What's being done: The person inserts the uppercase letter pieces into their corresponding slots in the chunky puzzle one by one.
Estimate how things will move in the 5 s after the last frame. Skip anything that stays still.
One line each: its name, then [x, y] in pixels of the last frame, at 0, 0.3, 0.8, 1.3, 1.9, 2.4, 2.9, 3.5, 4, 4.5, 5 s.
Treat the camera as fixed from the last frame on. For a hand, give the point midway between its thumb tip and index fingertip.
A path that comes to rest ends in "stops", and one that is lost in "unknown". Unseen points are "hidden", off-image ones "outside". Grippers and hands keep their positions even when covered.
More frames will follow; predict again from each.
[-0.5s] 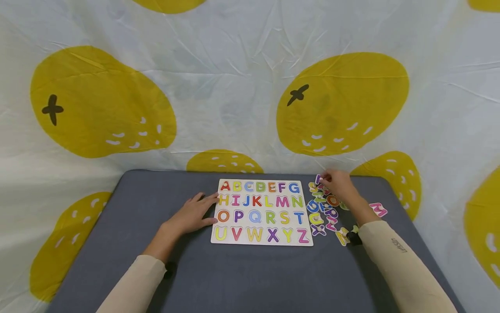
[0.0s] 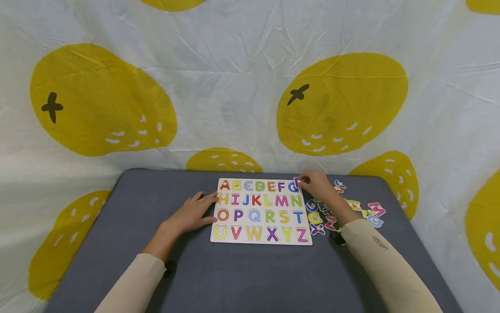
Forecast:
purple letter F piece: [298, 183] [286, 186] [280, 186] stops
blue letter G piece: [312, 205] [312, 205] [312, 205] [312, 205] [312, 205] [312, 205] [312, 206] [308, 201] [294, 188] stops
right hand: [304, 183] [292, 185] [286, 187] [286, 187] [300, 187] [317, 204] [317, 208] [314, 202] [305, 191] [299, 189] [298, 188]

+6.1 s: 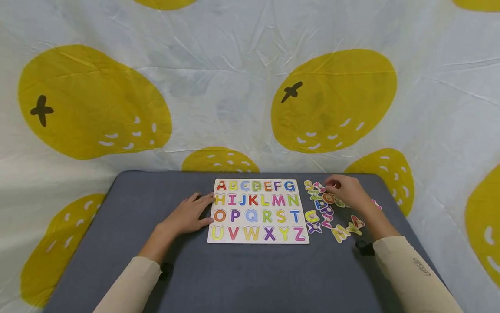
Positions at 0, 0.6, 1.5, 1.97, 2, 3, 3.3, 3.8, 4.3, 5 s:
yellow letter H piece: [351, 204] [351, 204] [349, 199] [335, 192] [332, 192] [284, 201] [266, 201] [245, 201] [226, 201] [219, 198]
right hand: [331, 188] [354, 199] [355, 201] [342, 197] [340, 197] [290, 201] [273, 202] [248, 201] [232, 201] [223, 200]

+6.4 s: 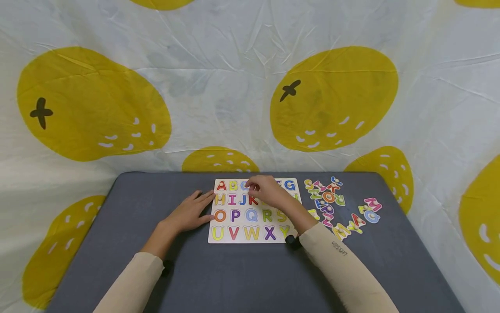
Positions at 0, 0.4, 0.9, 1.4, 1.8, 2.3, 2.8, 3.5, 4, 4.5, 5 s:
pink letter I piece: [320, 185] [320, 185] [320, 185] [318, 184] [320, 183] [314, 186] [293, 192] [253, 198] [237, 199] [232, 199] [231, 199]
right hand: [252, 191] [287, 192] [321, 188] [324, 186] [326, 185] [320, 187] [298, 193] [258, 197] [241, 198] [236, 200] [235, 199]

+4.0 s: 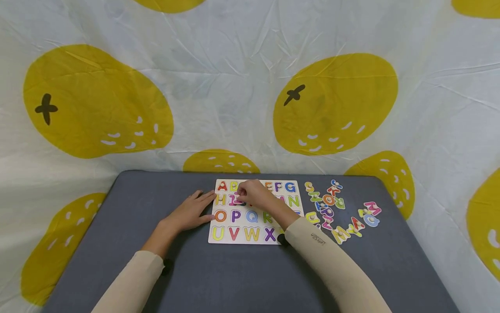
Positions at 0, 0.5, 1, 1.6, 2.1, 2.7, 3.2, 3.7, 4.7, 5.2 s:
blue letter J piece: [336, 183] [336, 183] [336, 183] [336, 183] [336, 183] [336, 183] [335, 184] [335, 182] [302, 186] [277, 193]
right hand: [242, 199] [236, 201] [236, 200] [258, 193] [301, 187] [344, 184] [344, 184] [343, 184] [309, 187] [283, 192]

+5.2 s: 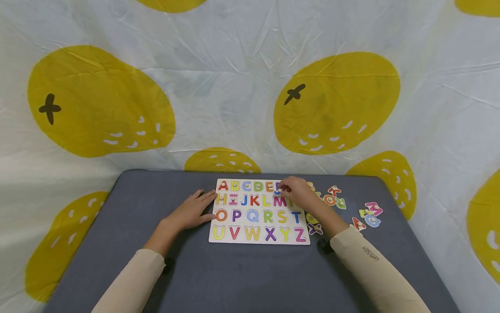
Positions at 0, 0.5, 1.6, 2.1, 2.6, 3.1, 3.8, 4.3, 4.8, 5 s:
blue letter J piece: [278, 193] [256, 197] [244, 200] stops
red letter K piece: [334, 191] [334, 191] [334, 191] [334, 191] [334, 191] [334, 191] [333, 190] [333, 190] [323, 187] [316, 186]
right hand: [284, 192] [261, 195] [248, 200] [248, 199] [267, 192] [308, 188] [340, 189] [340, 189] [329, 188] [321, 188]

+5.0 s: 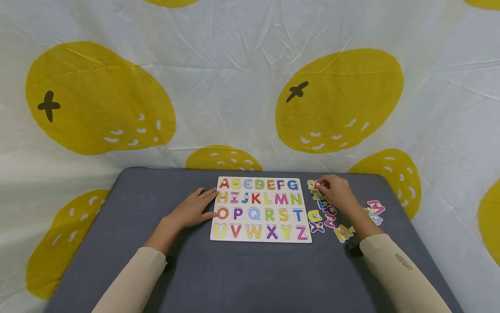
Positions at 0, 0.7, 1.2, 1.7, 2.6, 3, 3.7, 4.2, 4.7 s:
red letter K piece: [318, 185] [282, 194] [260, 197] [254, 198] stops
right hand: [323, 187] [286, 193] [265, 197] [257, 198] [262, 193] [282, 190] [326, 193] [363, 200] [373, 210]

